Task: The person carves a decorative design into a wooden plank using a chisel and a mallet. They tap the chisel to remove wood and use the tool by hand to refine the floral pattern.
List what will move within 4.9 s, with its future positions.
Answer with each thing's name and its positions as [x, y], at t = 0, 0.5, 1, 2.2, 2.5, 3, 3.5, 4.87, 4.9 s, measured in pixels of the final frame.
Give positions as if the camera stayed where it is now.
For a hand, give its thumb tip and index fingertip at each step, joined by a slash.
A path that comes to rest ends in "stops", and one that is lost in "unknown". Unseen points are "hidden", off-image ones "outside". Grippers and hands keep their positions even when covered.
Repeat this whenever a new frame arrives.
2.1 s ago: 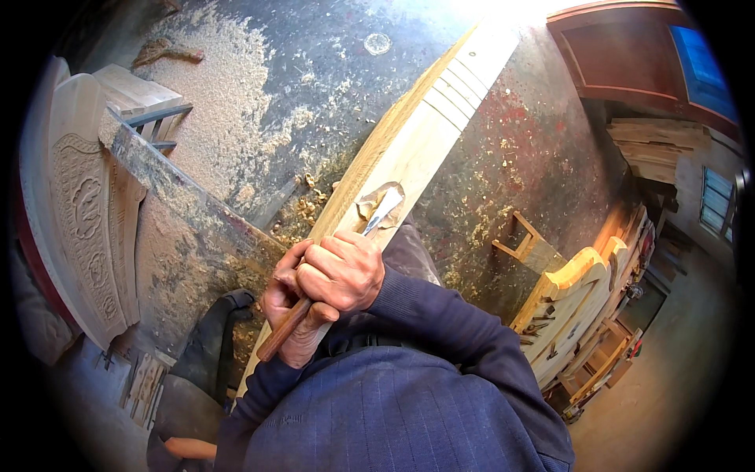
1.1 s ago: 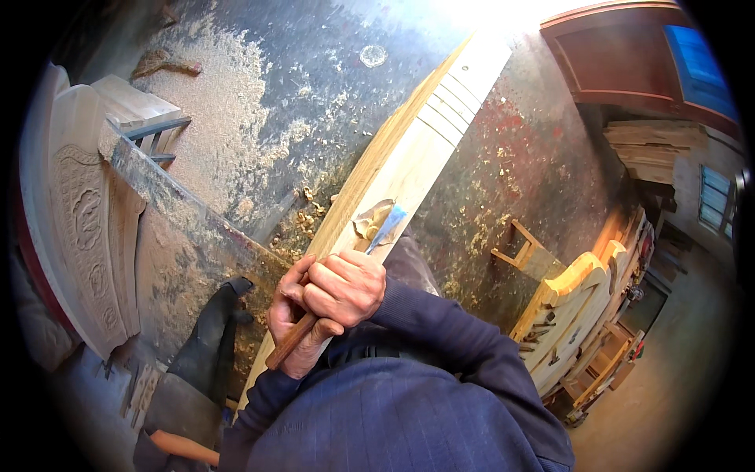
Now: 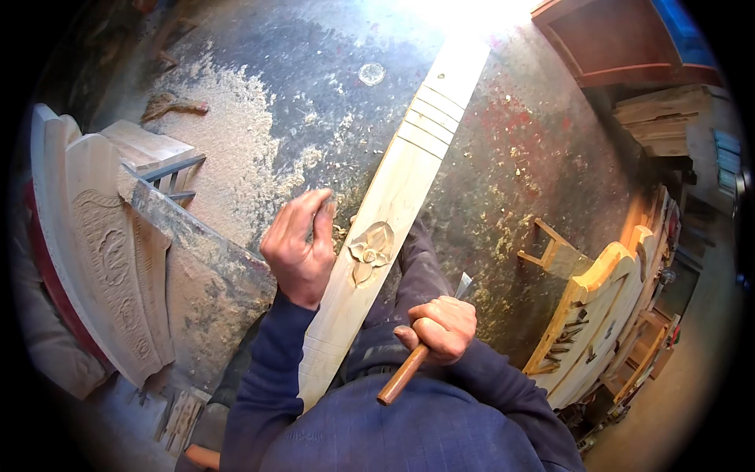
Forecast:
chisel with wooden handle: [429, 340] [470, 346] [444, 325] [438, 301] [437, 301] [443, 302] [443, 299] [351, 172] [341, 175]
left hand: [322, 206]/[323, 193] [418, 337]/[419, 319] [379, 311]/[397, 283] [389, 289]/[404, 266] [396, 289]/[402, 265] [393, 287]/[401, 264] [396, 286]/[399, 263] [366, 255]/[365, 236] [358, 249]/[359, 231]
right hand: [393, 327]/[423, 330] [491, 349]/[450, 353] [445, 326]/[425, 306] [441, 303]/[426, 285] [442, 304]/[427, 286] [447, 302]/[428, 284] [448, 299]/[428, 280] [323, 162]/[310, 180] [313, 142]/[298, 167]

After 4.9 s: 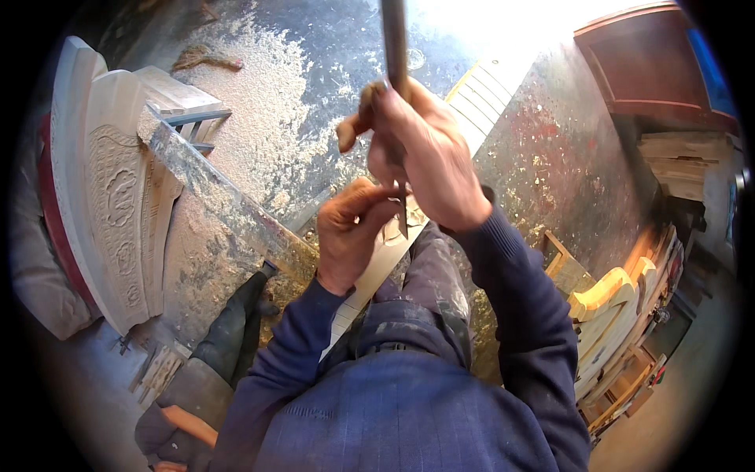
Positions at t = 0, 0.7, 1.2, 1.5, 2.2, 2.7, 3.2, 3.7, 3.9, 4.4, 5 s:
chisel with wooden handle: [399, 124] [379, 108] [377, 115] [370, 119] [367, 121] [363, 121] [365, 123] [361, 125] [359, 125] stops
left hand: [395, 205]/[398, 188] [393, 192]/[389, 187] [391, 186]/[388, 182] [387, 187]/[385, 183] [386, 187]/[385, 183] [385, 187]/[384, 186] [385, 186]/[383, 184] [383, 188]/[383, 184] [381, 188]/[383, 185] [381, 189]/[382, 185] [388, 187]/[385, 184]
right hand: [388, 80]/[363, 103] [383, 12]/[354, 70] [373, 19]/[364, 101] [353, 30]/[357, 110] [351, 34]/[360, 110] [338, 42]/[351, 114] [344, 37]/[347, 112] [335, 49]/[325, 108] [330, 53]/[324, 110] stops

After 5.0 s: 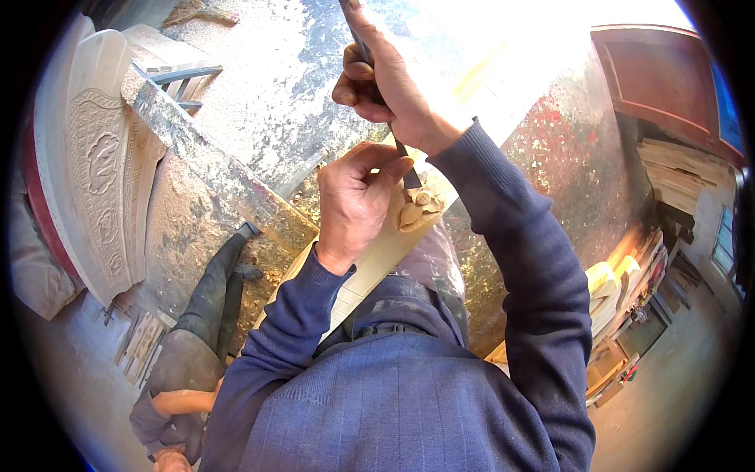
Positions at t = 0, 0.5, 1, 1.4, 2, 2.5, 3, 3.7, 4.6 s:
chisel with wooden handle: [377, 92] [372, 95] [373, 95] [367, 96] stops
right hand: [355, 7]/[341, 71] [340, 17]/[332, 78] [341, 15]/[333, 79] [330, 22]/[329, 82] [321, 24]/[331, 91] [322, 26]/[338, 91] [323, 27]/[356, 99] [326, 26]/[353, 103] [331, 30]/[355, 104]

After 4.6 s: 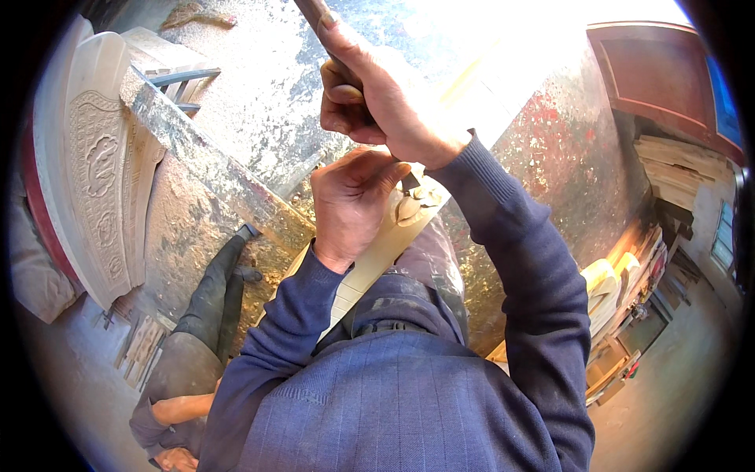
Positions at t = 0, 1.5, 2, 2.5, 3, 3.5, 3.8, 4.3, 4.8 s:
chisel with wooden handle: [360, 94] [508, 268] [471, 271] [464, 258] [460, 258] [459, 258] [461, 258] stops
left hand: [403, 168]/[400, 161] [438, 252]/[462, 232] [418, 230]/[440, 212] [423, 229]/[439, 205] [422, 228]/[438, 206] [422, 225]/[438, 203] [423, 225]/[440, 202] [423, 223]/[439, 198] [425, 222]/[445, 205]
right hand: [327, 27]/[351, 99] [579, 286]/[507, 246] [468, 276]/[460, 252] [468, 272]/[455, 243] [460, 272]/[455, 244] [459, 271]/[453, 242] [461, 270]/[455, 242] [463, 268]/[458, 241] [468, 270]/[462, 241]

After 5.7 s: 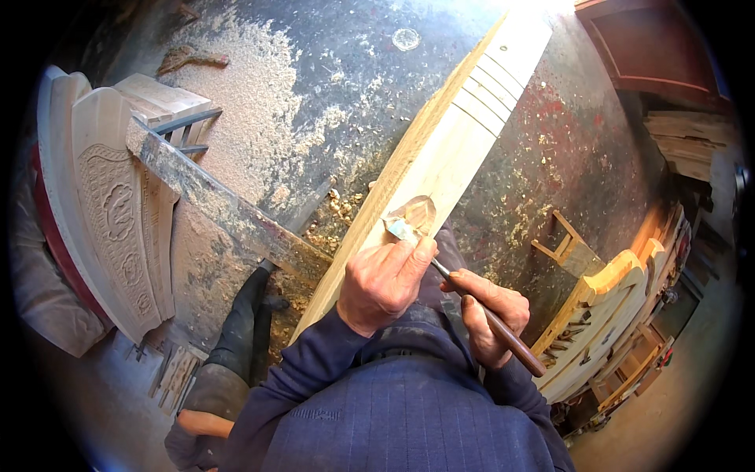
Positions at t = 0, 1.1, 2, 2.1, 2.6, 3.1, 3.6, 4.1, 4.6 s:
chisel with wooden handle: [464, 293] [478, 304] [284, 265] [284, 259] [280, 233] [280, 228] [282, 230] [284, 223] [278, 242]
left hand: [422, 254]/[431, 237] [426, 276]/[442, 255] [316, 357]/[329, 260] [320, 344]/[320, 232] [369, 298]/[305, 232] [376, 297]/[308, 228] [380, 302]/[306, 229] [380, 303]/[324, 228] [312, 333]/[331, 248]
right hand: [465, 299]/[455, 276] [463, 315]/[473, 291] [271, 284]/[268, 242] [270, 278]/[263, 241] [260, 244]/[252, 207] [262, 241]/[257, 200] [267, 240]/[269, 200] [272, 238]/[268, 192] [270, 252]/[258, 215]

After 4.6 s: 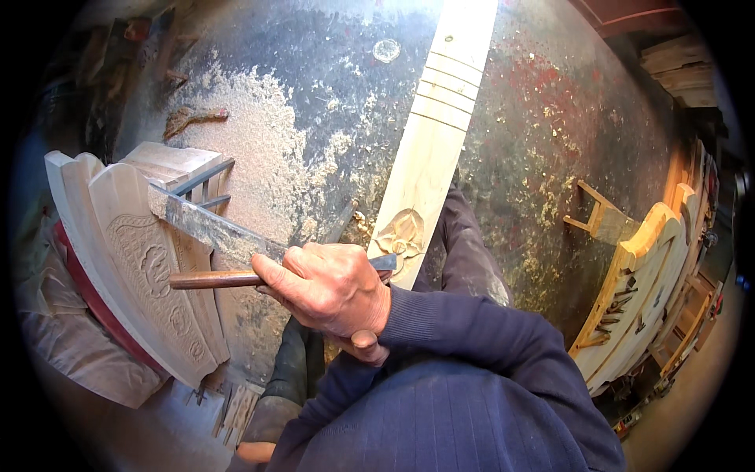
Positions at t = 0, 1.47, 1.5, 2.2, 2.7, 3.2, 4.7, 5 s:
chisel with wooden handle: [288, 276] [489, 263] stops
left hand: [333, 352]/[345, 272] [425, 265]/[430, 231] [424, 265]/[429, 230] [425, 265]/[426, 229] [423, 265]/[426, 230] stops
right hand: [279, 287]/[260, 258] [483, 256]/[456, 251] [481, 255]/[455, 249] [472, 253]/[449, 246] [474, 251]/[449, 246] [476, 254]/[451, 247] [474, 252]/[448, 248] [471, 258]/[446, 251]

